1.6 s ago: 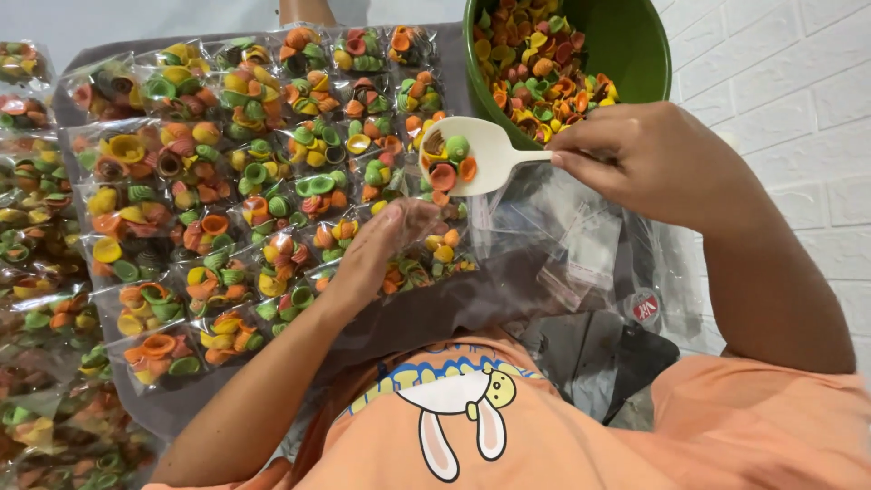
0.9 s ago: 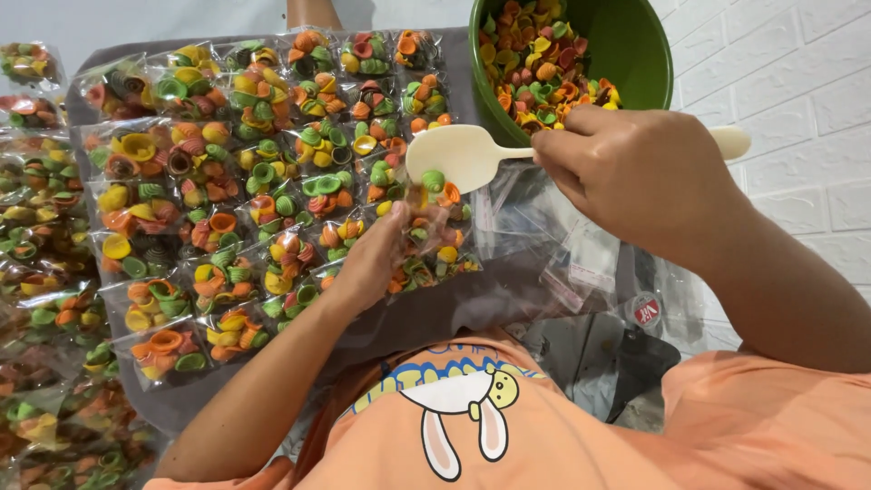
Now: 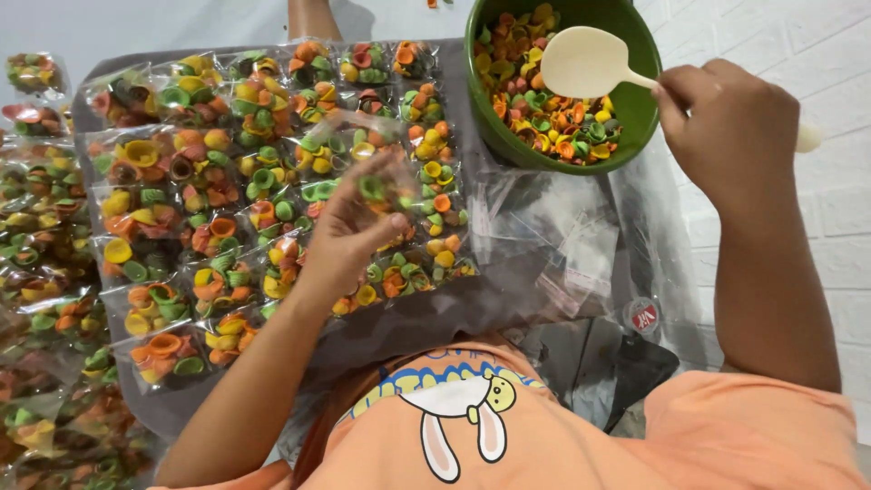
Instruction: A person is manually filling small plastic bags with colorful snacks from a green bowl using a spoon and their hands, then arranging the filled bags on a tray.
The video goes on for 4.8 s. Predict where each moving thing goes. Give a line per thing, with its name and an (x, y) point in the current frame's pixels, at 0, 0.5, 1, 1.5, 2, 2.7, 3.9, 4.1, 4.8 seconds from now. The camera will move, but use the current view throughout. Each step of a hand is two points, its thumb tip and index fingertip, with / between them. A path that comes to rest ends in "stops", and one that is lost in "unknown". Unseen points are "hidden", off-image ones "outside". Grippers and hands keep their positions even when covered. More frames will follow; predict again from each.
white plastic spoon: (607, 67) (559, 123) (559, 122) (570, 110) (504, 126) (480, 143) (538, 110) (537, 116) (566, 104)
small clear plastic snack bag: (377, 171) (374, 170) (373, 171) (404, 191) (428, 208) (421, 215) (380, 161) (385, 171) (422, 188)
left hand: (407, 227)/(395, 158) (399, 221)/(389, 169) (399, 221)/(393, 174) (414, 239)/(419, 194) (428, 260)/(439, 215) (419, 252)/(424, 202) (399, 222)/(396, 166) (400, 227)/(402, 176) (417, 240)/(423, 187)
right hand: (665, 89)/(667, 84) (611, 132)/(610, 125) (612, 135)/(612, 129) (630, 128)/(629, 120) (574, 138)/(572, 126) (562, 145)/(561, 135) (589, 126)/(589, 120) (586, 131)/(589, 126) (624, 125)/(623, 113)

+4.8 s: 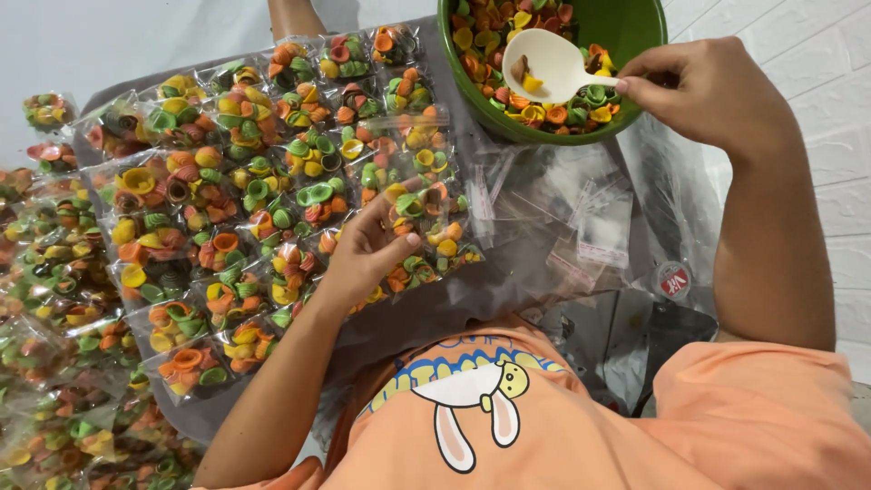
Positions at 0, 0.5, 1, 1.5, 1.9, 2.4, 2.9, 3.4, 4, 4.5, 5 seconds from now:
white plastic spoon: (565, 72) (498, 106) (490, 115) (488, 136) (500, 139) (484, 150) (502, 98) (584, 53) (555, 74) (556, 72) (518, 60)
small clear plastic snack bag: (416, 185) (430, 206) (431, 212) (432, 217) (437, 222) (437, 228) (415, 203) (384, 192) stops
left hand: (416, 240)/(418, 184) (423, 261)/(436, 204) (420, 266)/(433, 221) (421, 267)/(435, 218) (427, 269)/(447, 219) (436, 262)/(448, 213) (426, 249)/(425, 185) (410, 242)/(401, 193) (366, 198)/(390, 178) (365, 199)/(387, 172) (376, 206)/(388, 171)
right hand: (631, 88)/(631, 73) (571, 112)/(567, 97) (559, 120)/(558, 109) (559, 137)/(557, 124) (573, 131)/(573, 119) (564, 132)/(561, 120) (592, 98)/(584, 83) (645, 85)/(643, 63) (611, 90)/(610, 82) (609, 88)/(611, 81) (473, 197)/(461, 161)

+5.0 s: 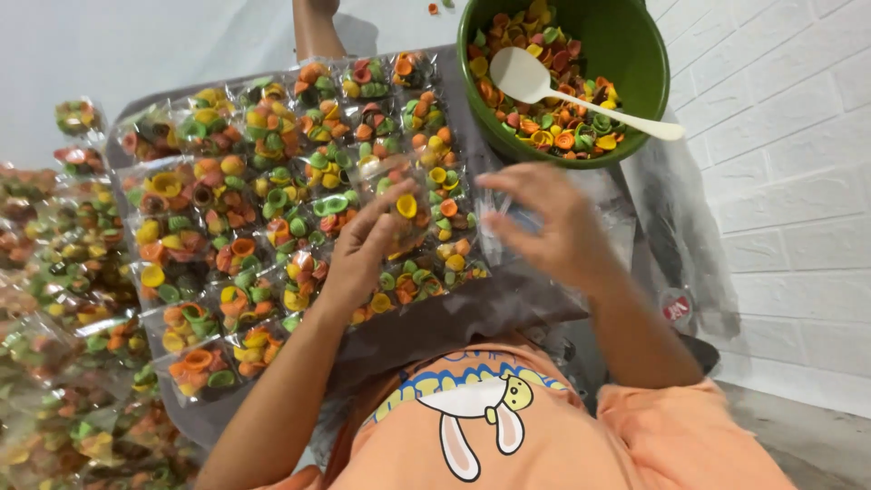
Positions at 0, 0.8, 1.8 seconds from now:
small clear plastic snack bag: (399, 201) (417, 207) (433, 228)
left hand: (396, 215)/(408, 183) (406, 215)/(411, 201) (419, 222)/(425, 204)
right hand: (491, 210)/(482, 176) (432, 220)/(430, 197) (456, 217)/(450, 206)

